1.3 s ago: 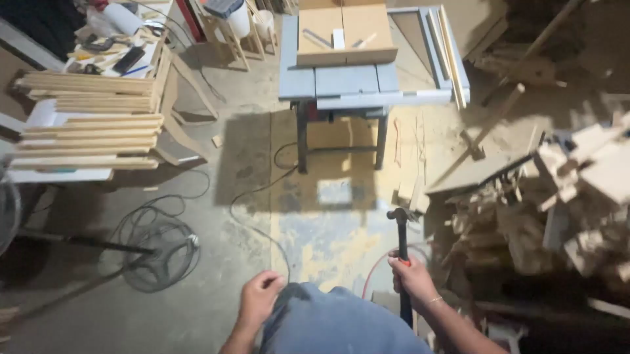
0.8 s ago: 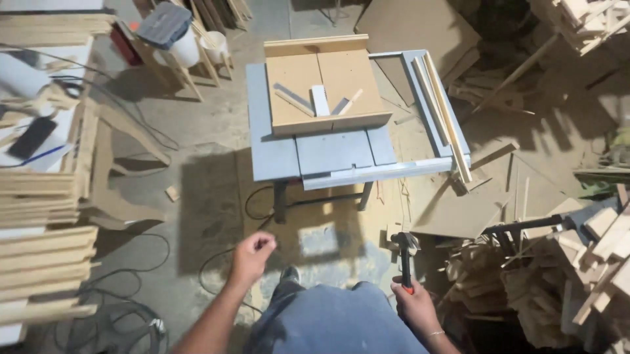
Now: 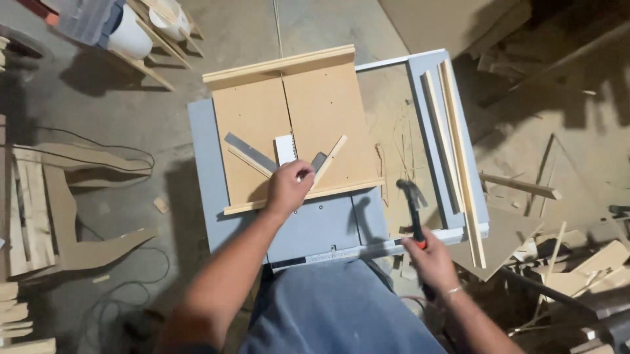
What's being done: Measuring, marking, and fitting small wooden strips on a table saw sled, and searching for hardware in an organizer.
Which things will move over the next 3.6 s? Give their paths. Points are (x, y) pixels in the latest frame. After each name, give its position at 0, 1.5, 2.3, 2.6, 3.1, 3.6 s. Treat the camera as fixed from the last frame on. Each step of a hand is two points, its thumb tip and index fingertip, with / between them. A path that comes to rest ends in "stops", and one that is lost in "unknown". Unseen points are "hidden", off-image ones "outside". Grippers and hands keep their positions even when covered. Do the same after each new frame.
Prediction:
claw hammer with black and red handle: (418, 234) (348, 106) (340, 103) stops
left hand: (311, 173)/(313, 171) (262, 236)/(301, 238) (266, 172)/(255, 147) (268, 175)/(258, 152) (267, 174)/(257, 152) (263, 178)/(253, 153)
right hand: (401, 240)/(404, 240) (351, 109)/(351, 108) (347, 134)/(346, 126) (331, 167)/(331, 164) (331, 168)/(328, 163) (327, 176)/(321, 175)

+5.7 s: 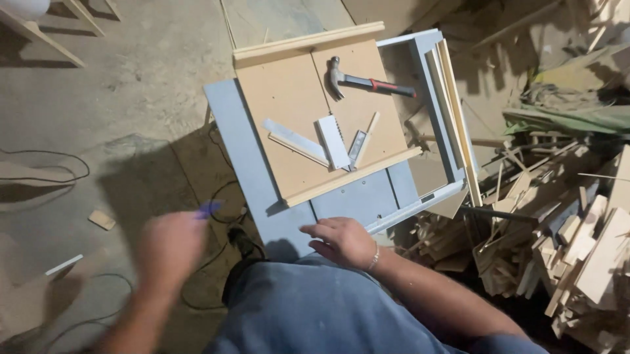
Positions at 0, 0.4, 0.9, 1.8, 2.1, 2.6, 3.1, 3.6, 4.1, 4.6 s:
blue pen: (205, 211) (393, 177) (414, 112) (409, 110) (419, 121) (407, 132) (406, 120) (410, 120) (412, 131) (409, 123)
short wooden strip: (367, 139) (367, 139) (367, 139) (381, 136) (390, 123) stops
left hand: (193, 226)/(191, 236) (363, 197)/(360, 189) (337, 159)/(334, 146) (355, 148)/(358, 141) (359, 147)/(354, 154) (355, 151)/(352, 154) (349, 157)/(351, 158) (348, 156)/(351, 159) (351, 157)/(351, 159) (352, 148)/(350, 146)
right hand: (311, 242)/(304, 231) (368, 192)/(364, 184) (392, 121)/(386, 121) (390, 122)/(385, 119) (389, 140)/(391, 140) (383, 157)/(374, 159) (390, 138)/(383, 138) (388, 142)/(379, 146) (380, 154)/(375, 159) (395, 132)/(389, 136)

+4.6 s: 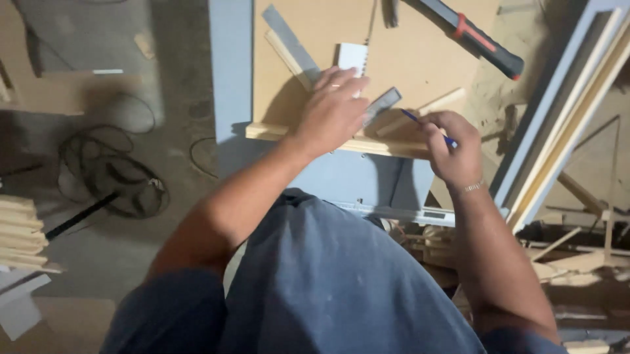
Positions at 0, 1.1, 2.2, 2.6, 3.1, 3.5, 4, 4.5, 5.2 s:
blue pen: (429, 129) (407, 103) (407, 104) (416, 102) (421, 104) (423, 104) (360, 155) (322, 165) (284, 66)
metal try square: (306, 63) (315, 75) (318, 73) (314, 73) (299, 65) (301, 65) (316, 95) stops
short wooden strip: (291, 63) (302, 77) (307, 85) (272, 90) (277, 105) stops
left hand: (362, 113)/(360, 108) (314, 100)/(288, 46) (304, 97)/(308, 75) (289, 100)/(298, 90) (329, 126)/(327, 99) (321, 111)/(322, 103) (293, 74)/(323, 77) (290, 74)/(319, 77) (360, 48)/(324, 68)
right hand: (430, 123)/(420, 124) (396, 124)/(390, 102) (394, 121)/(390, 102) (405, 131)/(397, 100) (409, 121)/(402, 102) (409, 128)/(406, 100) (359, 156)/(355, 161) (328, 180)/(317, 168) (296, 91)/(284, 70)

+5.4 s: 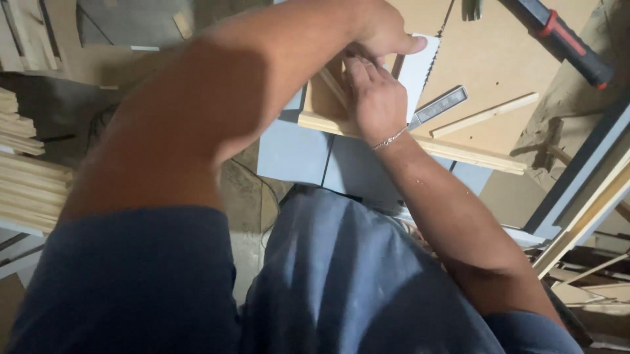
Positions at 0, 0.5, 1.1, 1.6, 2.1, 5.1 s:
blue pen: (350, 54) (357, 59) hidden hidden (487, 86) hidden
metal try square: (437, 106) (437, 106) (437, 106) (369, 58) (377, 78) hidden
white rectangular block: (416, 72) (416, 72) (416, 72) (421, 71) (369, 70) (366, 157)
left hand: (431, 43)/(376, 64) (433, 47)/(373, 70) (422, 62)/(388, 48) (423, 104)/(425, 32) (363, 112)/(352, 34) (346, 174)/(355, 152)
right hand: (355, 75)/(348, 60) (360, 83)/(358, 65) (391, 136)/(389, 124) (474, 128)/(478, 109) (434, 135)/(428, 106) (519, 343)/(554, 334)

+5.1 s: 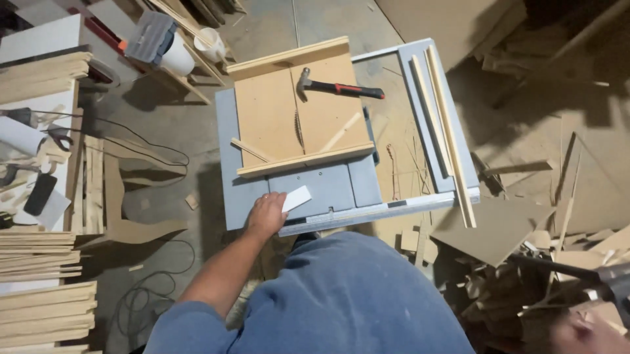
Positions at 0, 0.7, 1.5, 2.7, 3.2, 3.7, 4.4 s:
white rectangular block: (295, 199) (268, 200) stops
short wooden strip: (341, 133) (341, 133) (341, 133) (323, 146) stops
left hand: (285, 214)/(285, 197) (274, 185)/(268, 163) (277, 193)/(269, 179) (317, 185)/(309, 177) (314, 185)/(307, 173) (314, 183)/(306, 172) (316, 185)/(308, 178)
right hand: (528, 317)/(550, 290) (320, 202)/(322, 199) (322, 191)/(330, 193) (333, 141)/(327, 137) (326, 140)/(322, 138) stops

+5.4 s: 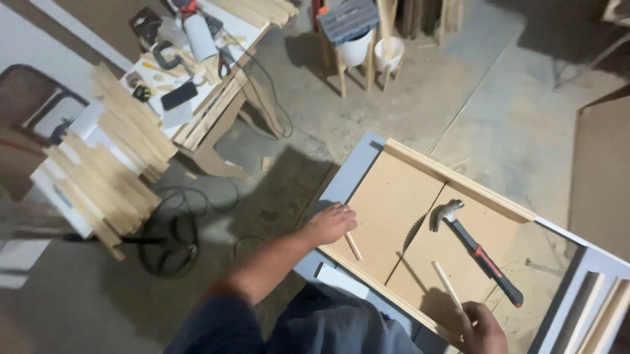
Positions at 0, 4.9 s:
left hand: (345, 227)/(348, 226) (252, 32)/(253, 33)

